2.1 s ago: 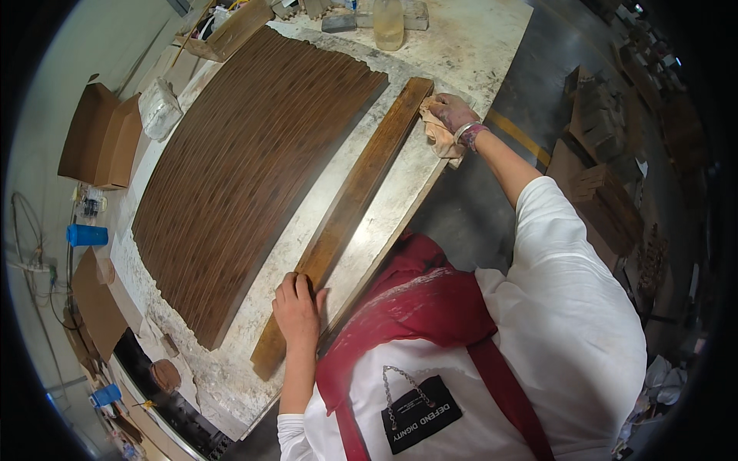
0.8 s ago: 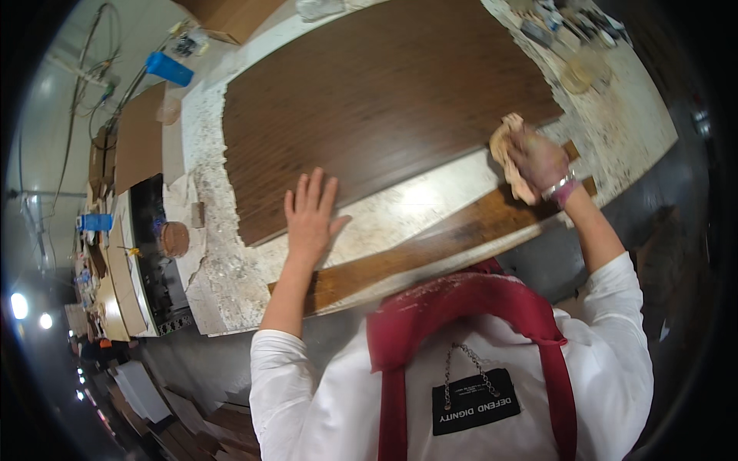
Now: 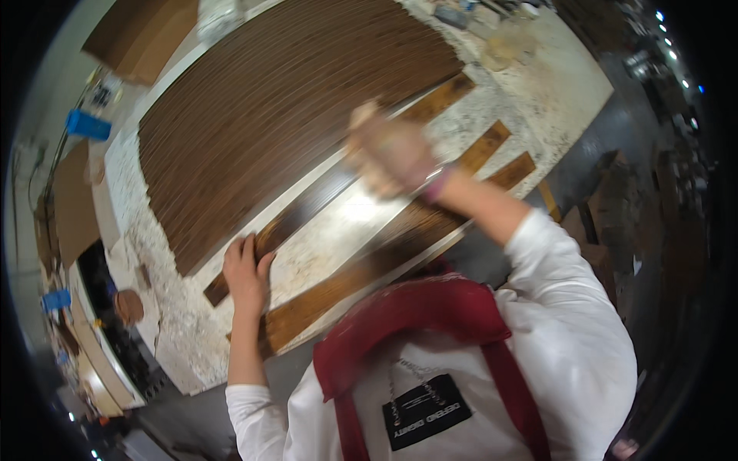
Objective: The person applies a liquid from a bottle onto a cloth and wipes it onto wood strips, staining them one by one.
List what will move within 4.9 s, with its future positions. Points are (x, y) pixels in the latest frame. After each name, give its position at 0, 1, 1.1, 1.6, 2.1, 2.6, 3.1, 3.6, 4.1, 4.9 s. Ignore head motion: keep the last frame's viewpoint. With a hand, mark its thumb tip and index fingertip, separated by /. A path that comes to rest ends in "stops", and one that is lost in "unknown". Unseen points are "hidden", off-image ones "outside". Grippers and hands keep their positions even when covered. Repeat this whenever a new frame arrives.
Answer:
stained peach cloth: (367, 150) (257, 255) (238, 272) (340, 199) (481, 99) (458, 107) (230, 291) (230, 286) (468, 112) (496, 222)
stained wood strip: (326, 188) (354, 170) (348, 176) (341, 209) (347, 209) (339, 206) (354, 174) (353, 175) (335, 188) (359, 192)
left hand: (272, 255)/(250, 234) (233, 299)/(187, 275) (231, 299)/(184, 277) (226, 312)/(214, 293) (222, 319)/(210, 298) (203, 313)/(209, 314) (202, 295)/(218, 300) (201, 292)/(218, 298) (195, 298)/(205, 310) (341, 252)/(326, 222)
right hand: (362, 147)/(360, 152) (233, 277)/(235, 276) (222, 292)/(221, 290) (341, 189)/(343, 191) (482, 80)/(478, 83) (457, 84)/(449, 80) (218, 305)/(222, 300) (217, 303)/(225, 299) (455, 85)/(451, 94) (489, 204)/(481, 189)

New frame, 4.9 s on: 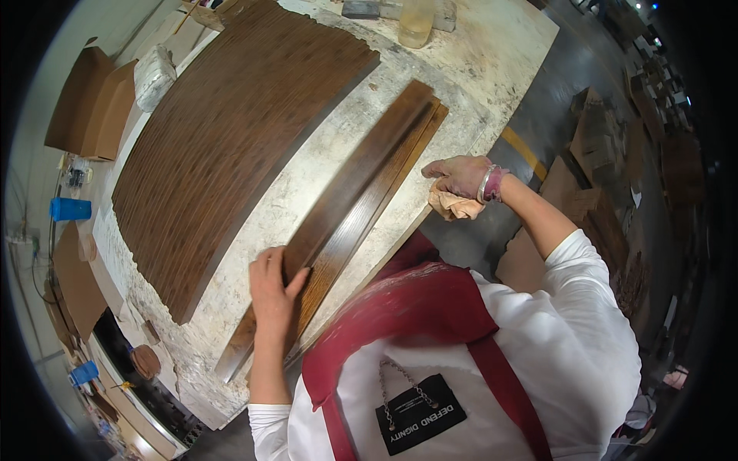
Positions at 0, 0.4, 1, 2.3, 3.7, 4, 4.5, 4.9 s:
stained peach cloth: (453, 202) (459, 190) (448, 162) (235, 308) (403, 101) (400, 102) stops
stained wood strip: (352, 234) (353, 240) (356, 250) hidden hidden hidden hidden hidden
stained wood strip: (360, 241) (360, 247) (361, 256) hidden hidden hidden hidden hidden
stained wood strip: (334, 202) (356, 222) (357, 243) (379, 240) stops
stained wood strip: hidden hidden hidden (274, 226) (313, 199) (313, 196) (314, 192) (311, 189)
left hand: (302, 271)/(279, 248) (343, 269)/(318, 244) (355, 265)/(333, 232) (212, 328)/(218, 322) (272, 225)/(268, 220) (321, 166)/(315, 168) (322, 166)/(315, 168) (296, 187)/(290, 186)
right hand: (439, 186)/(431, 173) (437, 178)/(425, 164) (430, 148)/(403, 134) (225, 309)/(228, 305) (402, 90)/(395, 83) (398, 91)/(390, 83) stops

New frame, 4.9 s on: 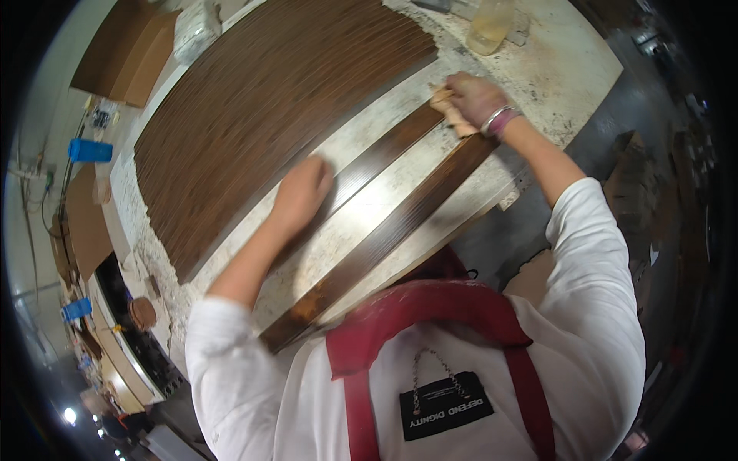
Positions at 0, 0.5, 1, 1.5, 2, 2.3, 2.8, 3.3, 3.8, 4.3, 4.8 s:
stained peach cloth: (451, 112) (493, 84) (374, 160) (449, 78) (449, 81) (350, 200) (327, 202) (312, 192) (444, 141) (473, 158) (415, 195)
stained wood strip: (346, 182) (353, 181) (333, 182) (339, 178) (339, 179) (332, 181) (324, 197) (316, 198) (337, 154) (319, 155) (359, 232)
left hand: (330, 176)/(324, 173) (329, 224)/(314, 193) (314, 221)/(304, 190) (317, 216)/(308, 186) (317, 219)/(309, 188) (315, 218)/(306, 186) (234, 312)/(214, 294) (225, 317)/(212, 307) (306, 225)/(292, 188) (283, 224)/(281, 219) (342, 284)/(328, 247)
right hand: (453, 93)/(448, 88) (487, 55)/(490, 52) (363, 145)/(363, 140) (442, 71)/(439, 72) (441, 70)/(440, 68) (322, 194)/(322, 185) (304, 193)/(313, 192) (304, 187)/(304, 184) (438, 117)/(437, 105) (479, 146)/(474, 127) (405, 183)/(409, 180)

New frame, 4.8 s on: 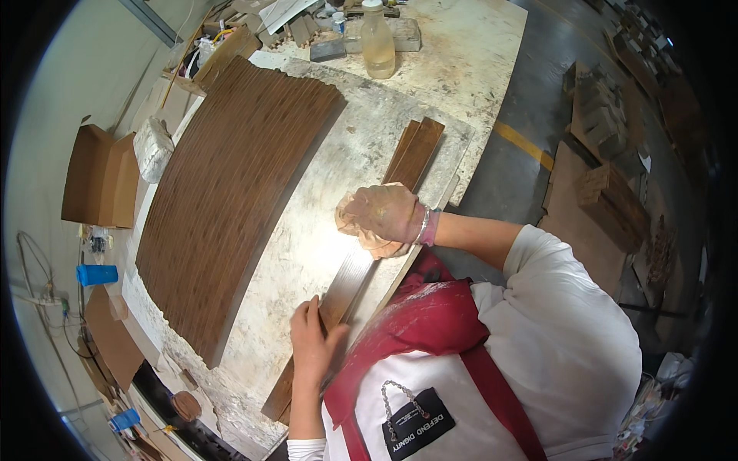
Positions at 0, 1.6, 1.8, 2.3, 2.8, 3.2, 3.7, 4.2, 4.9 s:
stained peach cloth: (367, 227) (354, 163) (281, 263) (266, 318) (277, 293) (279, 294) (277, 294) (253, 359) (263, 343)
stained wood strip: (352, 277) (394, 272) stops
stained wood strip: hidden (269, 265) (270, 277) (255, 297) (255, 298) (261, 287) (258, 288) (257, 294) (266, 304)
left hand: (338, 324)/(313, 297) (252, 355)/(227, 341) (247, 372)/(226, 360) (248, 367)/(214, 362) (247, 363)/(226, 356) (244, 344)/(233, 347) (239, 360)/(224, 348) (246, 364)/(210, 357) (237, 365)/(253, 373)
right hand: (353, 221)/(358, 217) (320, 146)/(318, 150) (265, 266)/(269, 265) (247, 325)/(250, 327) (258, 293)/(257, 292) (257, 286)/(253, 283) (256, 285)/(252, 283) (241, 359)/(244, 357) (249, 344)/(250, 340)

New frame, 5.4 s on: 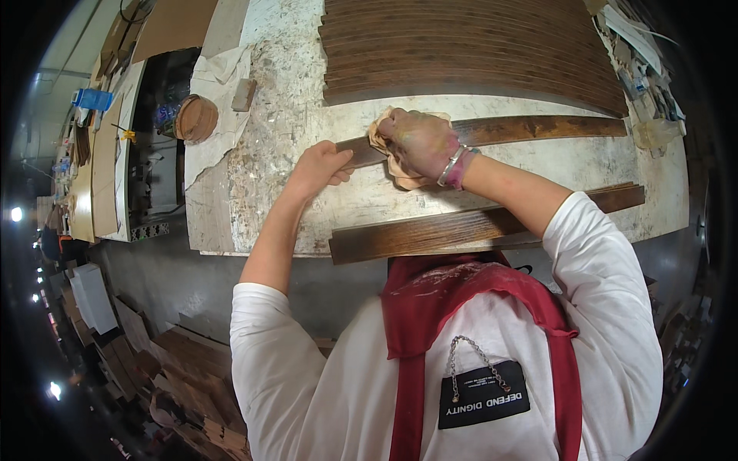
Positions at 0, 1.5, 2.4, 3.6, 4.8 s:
stained peach cloth: (400, 153) (575, 145) (669, 186) (657, 200) (626, 198)
clear bottle of yellowish liquid: (657, 134) (657, 134) (657, 134) (657, 134) (667, 148)
stained wood strip: (475, 131) (513, 128) (545, 163) (555, 208) (622, 199)
left hand: (351, 149)/(339, 162) (483, 140)/(485, 112) (485, 193)/(493, 153) (519, 207)/(536, 199) (661, 145)/(670, 157)
right hand: (389, 147)/(384, 135) (568, 125)/(566, 123) (687, 175)/(686, 168) (677, 202)/(674, 189) (640, 201)/(637, 191)

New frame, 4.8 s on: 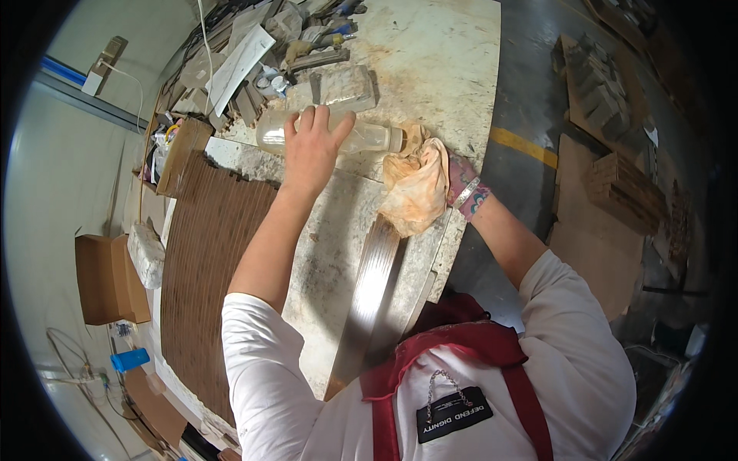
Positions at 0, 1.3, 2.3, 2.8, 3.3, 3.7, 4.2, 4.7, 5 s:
stained peach cloth: (415, 184) (394, 291) (381, 324) (413, 182) (391, 159) (299, 314) (274, 427) (295, 350) (339, 204)
stained wood strip: (369, 288) (363, 343) (369, 337) (374, 316) (394, 335) stops
stained wood strip: hidden hidden hidden hidden hidden (252, 374) (277, 373) (296, 343) (304, 323)
left hand: (329, 137)/(349, 114) (345, 425)/(312, 397) (346, 414)/(322, 401) (343, 419)/(320, 406) (301, 421)/(266, 409) (255, 419)/(243, 419) (265, 426)/(264, 419) (267, 428)/(266, 422) (267, 430)/(264, 425)
right hand: (426, 157)/(413, 152) (395, 290)/(373, 272) (368, 325)/(361, 321) (401, 175)/(403, 169) (366, 124)/(364, 118) (265, 300)/(267, 293) (268, 434)/(270, 429) (274, 342)/(281, 337) (313, 189)/(319, 192)

